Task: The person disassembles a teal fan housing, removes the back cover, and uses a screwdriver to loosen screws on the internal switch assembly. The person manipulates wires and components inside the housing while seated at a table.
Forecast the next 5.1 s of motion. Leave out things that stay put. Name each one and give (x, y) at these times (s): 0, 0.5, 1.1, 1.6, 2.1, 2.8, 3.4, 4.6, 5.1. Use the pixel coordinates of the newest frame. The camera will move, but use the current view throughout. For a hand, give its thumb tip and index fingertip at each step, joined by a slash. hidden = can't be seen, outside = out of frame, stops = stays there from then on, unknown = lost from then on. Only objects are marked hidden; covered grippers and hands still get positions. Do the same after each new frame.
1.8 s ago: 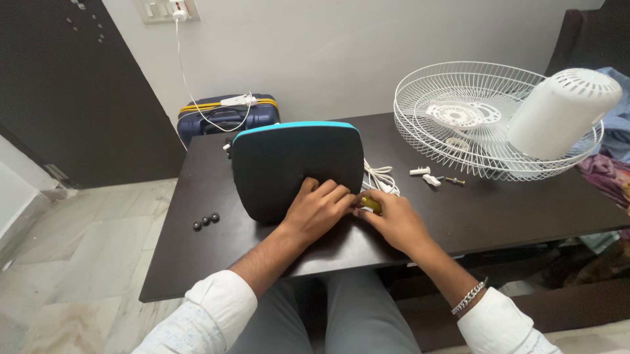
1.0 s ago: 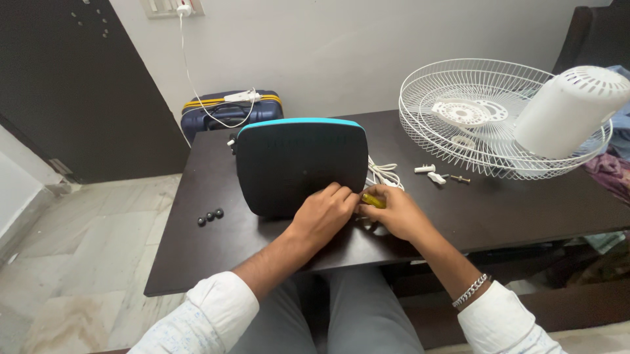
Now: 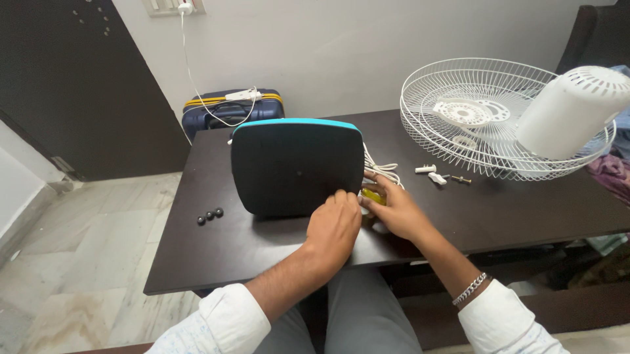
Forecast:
yellow-handled screwdriver: (372, 197) (366, 200) (262, 231) (246, 228) (262, 205) (361, 150) (380, 152) (375, 155) (378, 162)
black vented cover plate: (297, 169) (293, 170) (293, 170) (293, 170) (293, 170) (287, 173) (306, 175) (307, 180) (310, 202)
teal fan base housing: (297, 123) (291, 125) (291, 125) (291, 125) (291, 125) (285, 127) (305, 127) (303, 132) (308, 143)
left hand: (346, 217)/(347, 209) (336, 227)/(334, 222) (200, 237)/(201, 230) (200, 229)/(197, 221) (199, 227)/(192, 218) (239, 144)/(223, 123) (259, 149)/(244, 132) (274, 161)/(242, 144) (285, 183)/(248, 169)
right hand: (362, 199)/(362, 173) (349, 204)/(358, 199) (249, 246)/(261, 232) (236, 240)/(246, 227) (245, 211)/(258, 203) (331, 157)/(351, 128) (352, 147)/(367, 127) (347, 172)/(365, 129) (350, 180)/(367, 151)

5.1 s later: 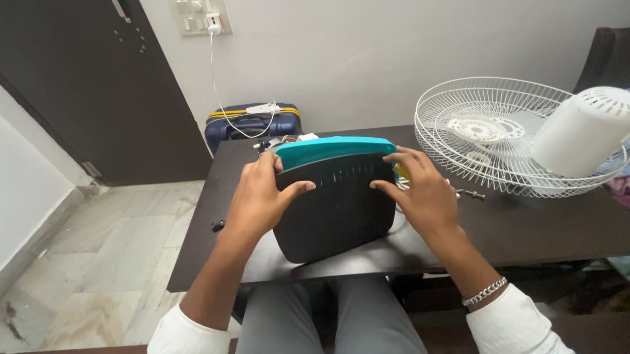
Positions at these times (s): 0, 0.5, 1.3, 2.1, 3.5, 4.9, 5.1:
yellow-handled screwdriver: (401, 171) (424, 179) (303, 222) (382, 212) (292, 230) (265, 220) (268, 216)
black vented cover plate: (335, 206) (334, 236) (180, 244) (254, 246) (298, 235) stops
teal fan base housing: (335, 150) (336, 166) (338, 185) (384, 162) (388, 157) stops
left hand: (311, 188)/(276, 173) (303, 206)/(300, 190) (174, 279)/(157, 275) (262, 289)/(260, 285) (207, 226)/(207, 209) (249, 229)/(248, 223) (248, 225)/(247, 219)
right hand: (373, 188)/(391, 160) (393, 183)/(413, 173) (300, 243)/(302, 220) (382, 219)/(387, 211) (287, 241)/(288, 227) (266, 230)/(262, 220) (264, 226)/(263, 216)

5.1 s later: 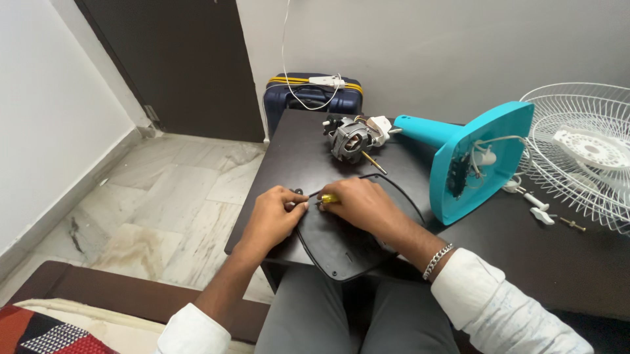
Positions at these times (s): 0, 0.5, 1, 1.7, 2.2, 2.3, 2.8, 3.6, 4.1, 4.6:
yellow-handled screwdriver: (329, 199) (328, 183) (310, 185) (322, 191) (331, 179) (331, 181) (334, 179) (330, 188) (334, 181) (351, 193)
black rubber foot: (284, 198) (284, 198) (283, 198) hidden hidden hidden hidden (294, 198) (316, 201) (316, 201)
black rubber foot: (292, 196) (292, 196) (292, 196) (290, 195) (299, 194) (307, 192) (315, 193) (314, 203) stops
black rubber foot: (298, 192) (298, 192) (301, 194) (307, 207) (312, 208) stops
left hand: (305, 204)/(305, 197) (275, 191)/(271, 175) (284, 198)/(283, 194) (293, 197)/(288, 193) (303, 195)/(299, 190) (307, 194)/(303, 189) (310, 192)/(311, 188) (295, 200)/(294, 192) (309, 189)/(311, 182) (325, 197)/(330, 192)
right hand: (323, 209)/(324, 198) (318, 192)/(318, 183) (304, 195)/(306, 184) (318, 207)/(315, 196) (316, 196)/(313, 180) (315, 200)/(313, 183) (320, 197)/(316, 189) (325, 201)/(326, 187) (322, 193)/(320, 183) (352, 202)/(345, 186)

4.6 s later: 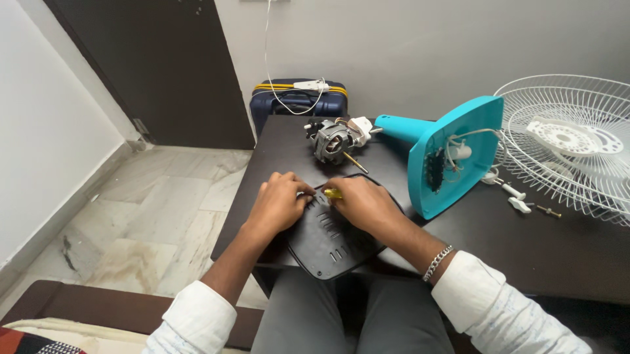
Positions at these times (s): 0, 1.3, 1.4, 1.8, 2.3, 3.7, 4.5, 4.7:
yellow-handled screwdriver: (332, 194) (348, 212) (357, 206) (350, 212) (360, 211) outside (608, 334) hidden
black vented cover plate: (335, 227) (302, 228) (293, 227) (281, 224) (291, 231) outside (539, 321) (508, 304)
left hand: (308, 198)/(313, 194) (252, 250)/(247, 246) (244, 237)/(242, 230) (226, 212)/(226, 214) (233, 210)/(238, 210) (429, 233)/(424, 231) (400, 220)/(399, 214) (371, 213)/(373, 208)
right hand: (334, 202)/(327, 187) (340, 223)/(344, 209) (346, 218)/(356, 207) (338, 224)/(344, 209) (340, 224)/(350, 217) outside (585, 320)/(592, 320) (556, 289)/(567, 284)

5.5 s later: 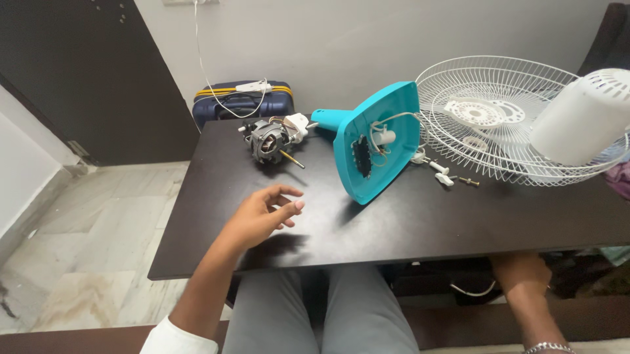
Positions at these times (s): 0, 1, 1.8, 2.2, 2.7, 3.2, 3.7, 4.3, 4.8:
yellow-handled screwdriver: hidden (461, 170) (399, 139) (393, 149) (421, 139) (366, 196) (295, 186) (298, 190) (299, 175)
teal fan base housing: (377, 142) (360, 153) (329, 161) (318, 167) (311, 167) (311, 167) (292, 163) (300, 168) (294, 161)
metal fan motor: (269, 141) (269, 141) (263, 138) (251, 138) (247, 136) (234, 135) stops
left hand: (302, 205)/(301, 196) (327, 189)/(324, 161) (273, 150)/(253, 123) (256, 150)/(246, 124) (243, 137)/(235, 118) (276, 185)/(263, 153) (259, 169)/(251, 148) (270, 174)/(263, 151) (266, 165)/(260, 150)
right hand: (488, 243)/(507, 259) (423, 177)/(442, 155) (375, 136)/(379, 151) (369, 154)/(371, 156) (396, 132)/(396, 124) (369, 185)/(352, 190) (276, 186)/(286, 177) (276, 195)/(281, 178) (276, 178)/(283, 161)

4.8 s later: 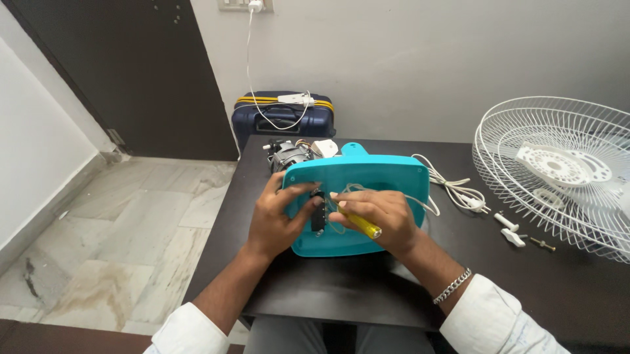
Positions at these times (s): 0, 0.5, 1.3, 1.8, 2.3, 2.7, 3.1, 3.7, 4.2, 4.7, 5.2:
yellow-handled screwdriver: (360, 222) (348, 247) (347, 242) (363, 259) (348, 250) (341, 247) (336, 251) (325, 237) (318, 242) (303, 226) (306, 220)
teal fan base housing: (354, 204) (354, 208) (353, 215) (354, 223) (355, 221) (353, 221) (352, 221) (347, 229) (347, 229) (347, 229) (350, 214)
left hand: (320, 201)/(316, 184) (317, 204)/(317, 185) (315, 208)/(311, 183) (320, 214)/(312, 191) (321, 212)/(318, 189) (319, 210)/(317, 188) (319, 208)/(317, 188) (311, 225)/(289, 199) (318, 264)/(323, 264) (305, 244)/(304, 244) (302, 244)/(313, 242)
right hand: (331, 220)/(344, 204) (320, 239)/(326, 225) (333, 236)/(330, 226) (349, 262)/(352, 243) (335, 247)/(349, 239) (324, 245)/(338, 239) (324, 243)/(337, 247) (311, 237)/(322, 225) (319, 235)/(312, 218) (346, 186)/(364, 142) (368, 170)/(381, 163)

